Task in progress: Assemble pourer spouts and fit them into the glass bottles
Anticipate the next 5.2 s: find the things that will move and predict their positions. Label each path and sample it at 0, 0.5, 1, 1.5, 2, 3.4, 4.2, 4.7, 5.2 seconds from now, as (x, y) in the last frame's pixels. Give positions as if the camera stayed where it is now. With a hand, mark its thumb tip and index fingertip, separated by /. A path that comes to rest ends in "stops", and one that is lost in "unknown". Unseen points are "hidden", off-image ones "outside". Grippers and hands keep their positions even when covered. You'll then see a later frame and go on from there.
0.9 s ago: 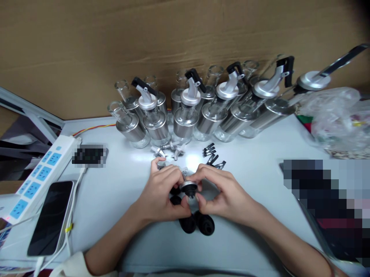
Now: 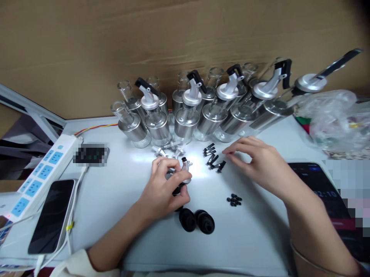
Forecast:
silver pourer spout with black stopper: (183, 174) (185, 173) (186, 178) (185, 179) (185, 176) (184, 180) (185, 190) stops
black flip lever: (221, 165) (221, 167) (207, 153) (196, 162) (194, 164) (194, 168) (196, 179) (199, 183) (199, 178)
left hand: (180, 181)/(191, 178) (181, 179)/(191, 176) (184, 184)/(189, 177) (185, 185)/(190, 174) (184, 183)/(189, 150) (179, 187)/(194, 162) (185, 195)/(195, 170) (184, 199)/(198, 172) (185, 196)/(198, 165)
right hand: (227, 155)/(223, 157) (224, 164)/(219, 166) (215, 159)/(216, 160) (204, 167)/(204, 169) (200, 173)/(204, 177) (195, 178)/(195, 173) (199, 188)/(191, 185) (198, 193)/(195, 187) (193, 187)/(195, 189)

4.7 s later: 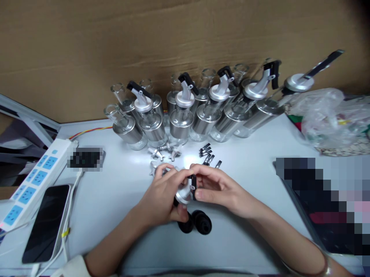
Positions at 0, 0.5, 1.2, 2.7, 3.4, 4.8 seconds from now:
silver pourer spout with black stopper: (184, 193) (183, 192) (183, 191) (232, 177) (202, 215) (101, 125)
black flip lever: (194, 185) (194, 179) (193, 178) (231, 164) (198, 156) hidden
left hand: (181, 201)/(193, 173) (181, 197)/(192, 166) (180, 195)/(192, 167) (171, 174)/(180, 178) (136, 150)/(119, 136) (125, 118)/(105, 102)
right hand: (192, 195)/(190, 188) (188, 188)/(190, 190) (187, 185)/(189, 190) (228, 144)/(222, 156) (190, 172)/(192, 157) (101, 100)/(100, 102)

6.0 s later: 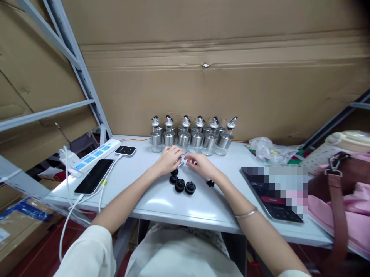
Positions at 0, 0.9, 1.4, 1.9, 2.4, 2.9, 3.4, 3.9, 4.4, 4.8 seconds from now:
silver pourer spout body: (183, 160) (185, 154) (191, 153) (193, 158) (193, 159) (194, 159) (194, 160) (192, 165) stops
small black spout cap: hidden hidden hidden hidden hidden hidden hidden (209, 181) (204, 174) (201, 163)
left hand: (180, 159)/(185, 156) (183, 157)/(181, 156) (185, 160)/(189, 154) (189, 166)/(191, 156) (190, 168)/(193, 159) (190, 170)/(196, 161) stops
right hand: (188, 163)/(185, 162) (189, 156)/(189, 155) (194, 151)/(192, 150) (194, 153)/(193, 153) (193, 152)/(196, 155) (193, 154)/(197, 156) (197, 157)/(197, 158) (208, 182)/(207, 181) (204, 176)/(205, 175) (199, 164)/(203, 165)

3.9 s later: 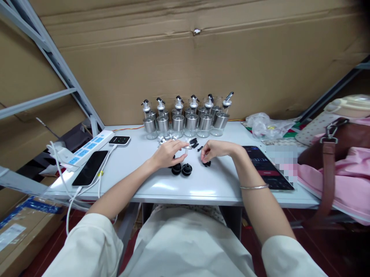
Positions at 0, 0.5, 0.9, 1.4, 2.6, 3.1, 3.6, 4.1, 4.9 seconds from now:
silver pourer spout body: (187, 148) (187, 149) (188, 147) (188, 142) (188, 141) (190, 141) (194, 140) (199, 135) (195, 138)
black ribbed stopper: (187, 169) (187, 169) (187, 169) (187, 169) (187, 169) (187, 169) (187, 169) (186, 166) (182, 139)
small black spout cap: (205, 162) (199, 156) (196, 146) (191, 137) (194, 136) (194, 137) hidden hidden hidden
left hand: (186, 154)/(189, 147) (186, 154)/(189, 148) (185, 153)/(189, 147) (185, 152)/(189, 144) (183, 150)/(191, 141) (183, 151)/(192, 142) (187, 156)/(189, 133) (189, 167)/(187, 165) (182, 144)/(181, 140)
right hand: (203, 163)/(203, 162) (199, 157)/(200, 157) (193, 146)/(198, 147) (192, 136)/(191, 135) (194, 136)/(186, 136) (194, 137)/(188, 137) (195, 130)/(193, 134) (199, 124)/(201, 132) (197, 126)/(195, 131)

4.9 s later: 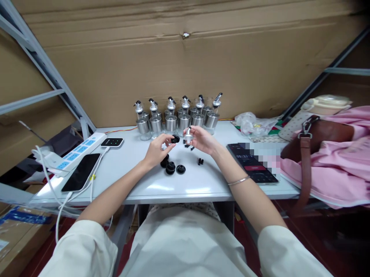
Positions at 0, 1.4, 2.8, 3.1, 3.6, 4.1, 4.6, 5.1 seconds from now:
black ribbed stopper: (175, 139) (178, 139) (183, 148) (182, 149) (182, 149) (180, 148) (180, 147) (177, 144)
left hand: (176, 144)/(174, 140) (175, 145)/(174, 143) (181, 153)/(186, 139) (181, 154)/(187, 141) (181, 153)/(186, 143) (180, 152)/(184, 143) (178, 151)/(184, 142) (173, 145)/(180, 137)
right hand: (189, 126)/(187, 130) (186, 129)/(183, 130) (193, 138)/(186, 136) (193, 140)/(186, 138) (193, 140)/(186, 138) (192, 140)/(185, 138) (190, 140)/(184, 138) (182, 141)/(182, 138)

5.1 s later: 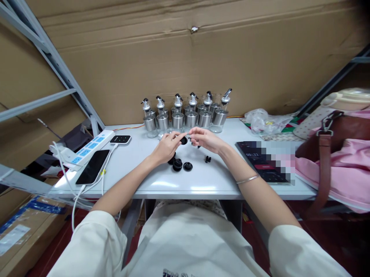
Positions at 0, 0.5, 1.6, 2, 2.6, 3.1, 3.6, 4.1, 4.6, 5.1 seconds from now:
silver pourer spout body: (188, 138) (185, 141) (183, 141) (182, 141) (182, 142) (182, 142) (183, 142) (183, 136) (180, 138) (180, 141)
right hand: (190, 138)/(189, 135) (185, 147)/(182, 141) (184, 148)/(184, 142) (184, 149)/(182, 142) (184, 150)/(181, 144) (185, 151)/(181, 145) (185, 151)/(184, 145) (185, 146)/(186, 138) (186, 143)/(186, 139) (191, 137)/(190, 137)

